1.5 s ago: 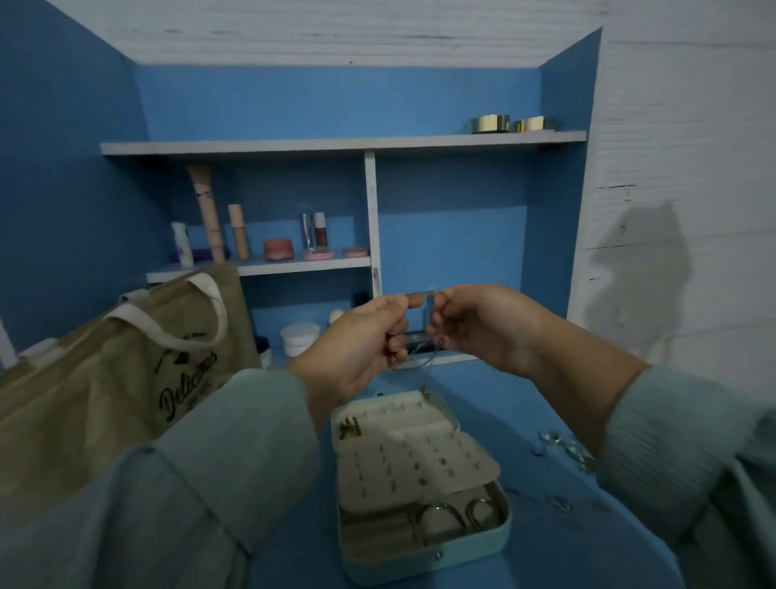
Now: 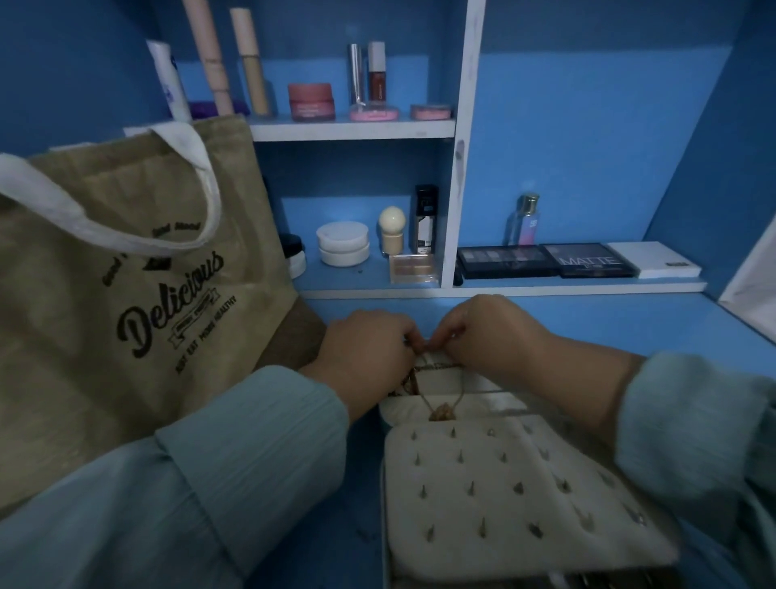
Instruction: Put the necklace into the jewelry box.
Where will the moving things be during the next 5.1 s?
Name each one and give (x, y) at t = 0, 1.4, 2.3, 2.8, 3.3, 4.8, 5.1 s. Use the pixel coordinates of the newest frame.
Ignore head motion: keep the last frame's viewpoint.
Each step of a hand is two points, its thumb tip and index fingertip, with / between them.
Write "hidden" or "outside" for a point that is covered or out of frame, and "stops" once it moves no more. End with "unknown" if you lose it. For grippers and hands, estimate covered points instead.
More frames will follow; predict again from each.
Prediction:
thin necklace with gold-toned pendant: (444, 407) (442, 406) (441, 405) (429, 409) (446, 381) (445, 380) (438, 379)
left hand: (414, 337)/(424, 339) (413, 339)/(412, 336) (431, 371)/(432, 363) (433, 384)/(444, 385) (429, 387)/(440, 387) stops
right hand: (441, 338)/(420, 345) (435, 346)/(420, 350) (454, 359)/(421, 377) (442, 411)/(426, 412) (452, 369)/(469, 386) (495, 353)/(459, 358) (489, 365)/(455, 369)

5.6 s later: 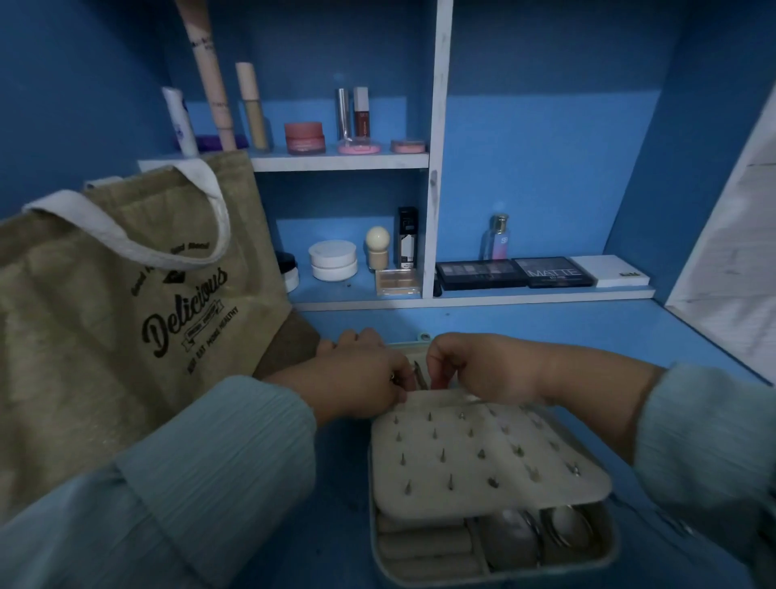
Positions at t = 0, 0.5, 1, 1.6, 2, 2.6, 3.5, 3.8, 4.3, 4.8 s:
silver necklace with small pendant: (674, 523) (674, 523) (674, 523) (671, 523) (663, 520) (682, 534) (672, 462) (622, 416) (707, 494) (763, 537)
left hand: (411, 386)/(416, 380) (513, 366)/(511, 377) (660, 476)/(658, 461) (664, 500)/(630, 469) (643, 475)/(621, 468) (689, 476)/(692, 481) (684, 366)/(726, 340) (612, 336)/(624, 289) (728, 387)/(699, 325) outside/(765, 359)
right hand: (464, 372)/(431, 379) (571, 386)/(571, 392) (773, 454)/(765, 454) (685, 521)/(665, 499) (674, 508)/(671, 505) (683, 504)/(667, 498) outside/(768, 520) outside outside outside

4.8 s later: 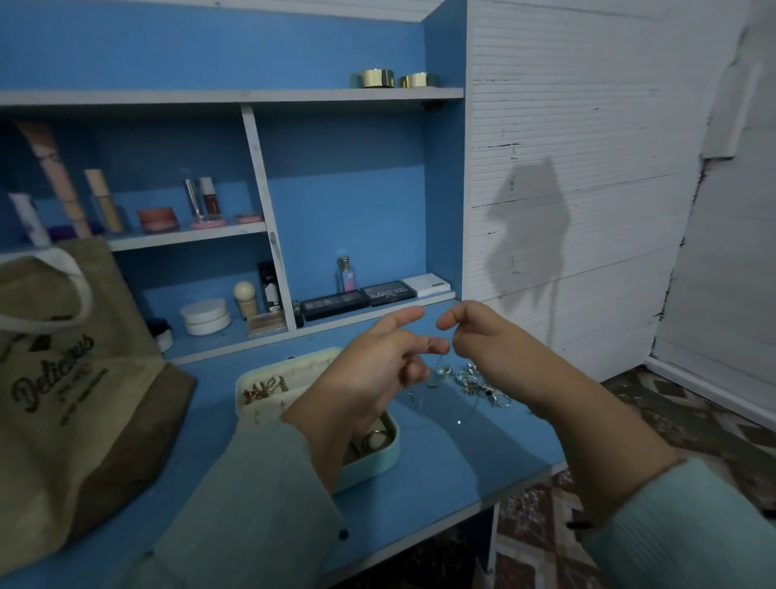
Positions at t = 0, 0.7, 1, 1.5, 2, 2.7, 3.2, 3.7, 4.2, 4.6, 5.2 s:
silver necklace with small pendant: (430, 391) (408, 340) (336, 334) (306, 365) (305, 375) (305, 380) (302, 380) (298, 375) (294, 371) (294, 375) hidden
left hand: (428, 341)/(429, 307) (349, 298)/(355, 268) (292, 309)/(301, 296) (277, 343)/(281, 340) (284, 361)/(295, 361) (286, 366)/(283, 371) (291, 367)/(296, 375) (282, 369)/(301, 367) (279, 382)/(298, 386) (277, 383)/(298, 384) (323, 356)/(336, 364)
right hand: (458, 334)/(435, 327) (410, 308)/(406, 315) (347, 295)/(345, 298) (304, 344)/(314, 349) (305, 347)/(290, 357) (299, 365)/(311, 362) (311, 360)/(296, 366) (319, 372)/(298, 388) (323, 364)/(302, 383) (323, 367)/(302, 382) (352, 358)/(349, 361)

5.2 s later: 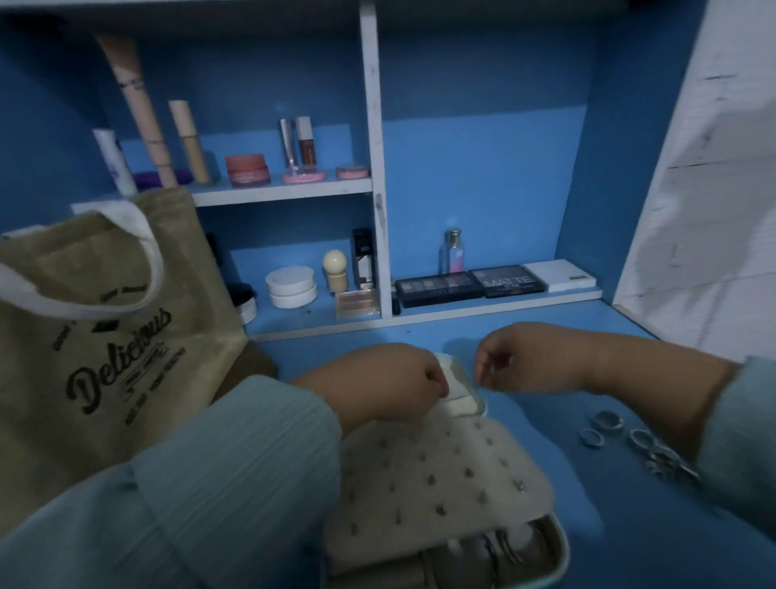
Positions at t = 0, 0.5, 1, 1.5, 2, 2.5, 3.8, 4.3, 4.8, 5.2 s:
thin silver chain necklace: hidden (711, 384) (694, 391) (710, 387) (756, 324) outside (747, 585) outside outside outside
left hand: (439, 376)/(452, 385) (663, 369)/(656, 376) (679, 380)/(686, 376) (683, 351)/(679, 359) (696, 309)/(712, 326) (706, 377)/(740, 365) (680, 484)/(706, 451) (691, 492)/(724, 469) (693, 499)/(729, 473) (693, 501)/(741, 479)
right hand: (477, 383)/(474, 390) (762, 382)/(745, 385) (721, 395)/(703, 389) (746, 367)/(738, 379) outside outside outside outside outside outside

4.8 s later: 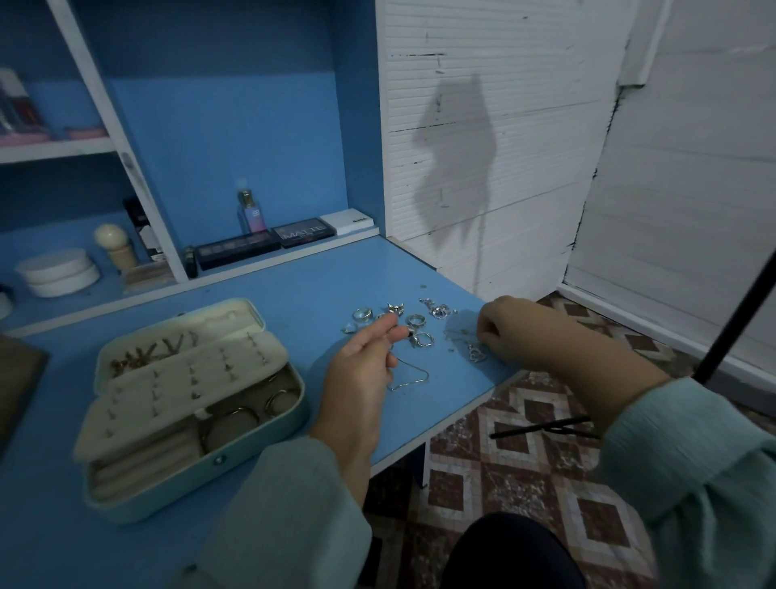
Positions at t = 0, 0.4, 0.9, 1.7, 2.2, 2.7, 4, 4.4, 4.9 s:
thin silver chain necklace: (411, 376) (410, 376) (413, 375) (413, 351) (373, 363) (346, 262) (293, 127) (284, 127) (337, 243)
silver necklace with heart pendant: (475, 349) (471, 345) (466, 328) (428, 251) (437, 264) (409, 269) (334, 115) (251, 85) (322, 173)
left hand: (386, 337)/(397, 312) (385, 338)/(400, 312) (395, 335)/(406, 306) (435, 286)/(439, 262) (401, 281)/(407, 257) (322, 171)/(354, 136) (262, 22)/outside (247, 68)/(273, 36) (323, 137)/(367, 109)
right hand: (482, 330)/(482, 337) (481, 335)/(489, 342) (462, 310)/(469, 307) (430, 210)/(422, 213) (447, 190)/(425, 186) (431, 216)/(405, 226) (361, 230)/(358, 234) (362, 171)/(355, 189) (357, 132)/(321, 94)

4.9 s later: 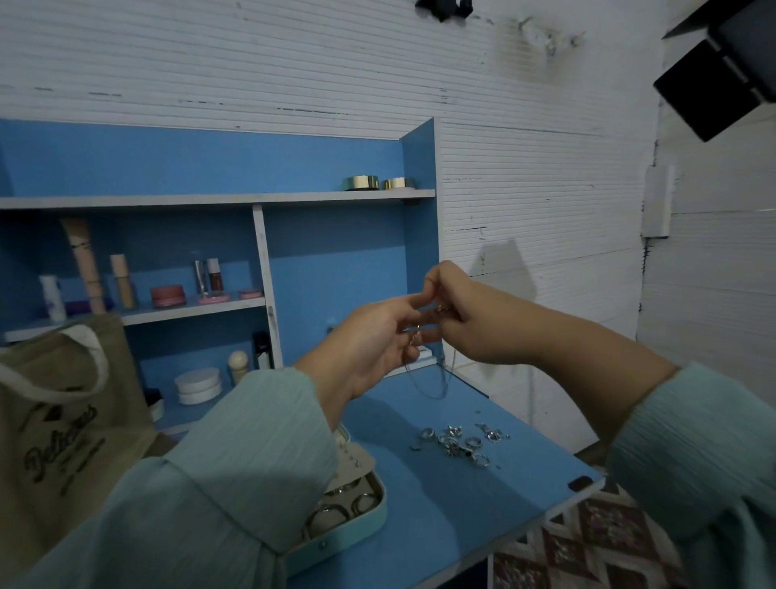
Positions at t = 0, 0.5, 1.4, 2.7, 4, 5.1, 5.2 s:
thin silver chain necklace: (424, 379) (422, 376) (395, 369) (306, 382) (309, 421) (315, 458) (314, 458)
silver necklace with heart pendant: (418, 338) (428, 342) (416, 355) (295, 380) (294, 445) (304, 458) (304, 457)
left hand: (418, 316)/(443, 300) (415, 326)/(440, 313) (378, 344)/(399, 316) (290, 364)/(303, 364) (296, 397)/(297, 402) (286, 420)/(287, 428) (284, 419)/(285, 425)
right hand: (439, 316)/(421, 299) (424, 322)/(419, 310) (418, 336)/(415, 342) (321, 340)/(308, 346) (304, 392)/(301, 391) (312, 420)/(312, 422) (312, 418)/(312, 421)

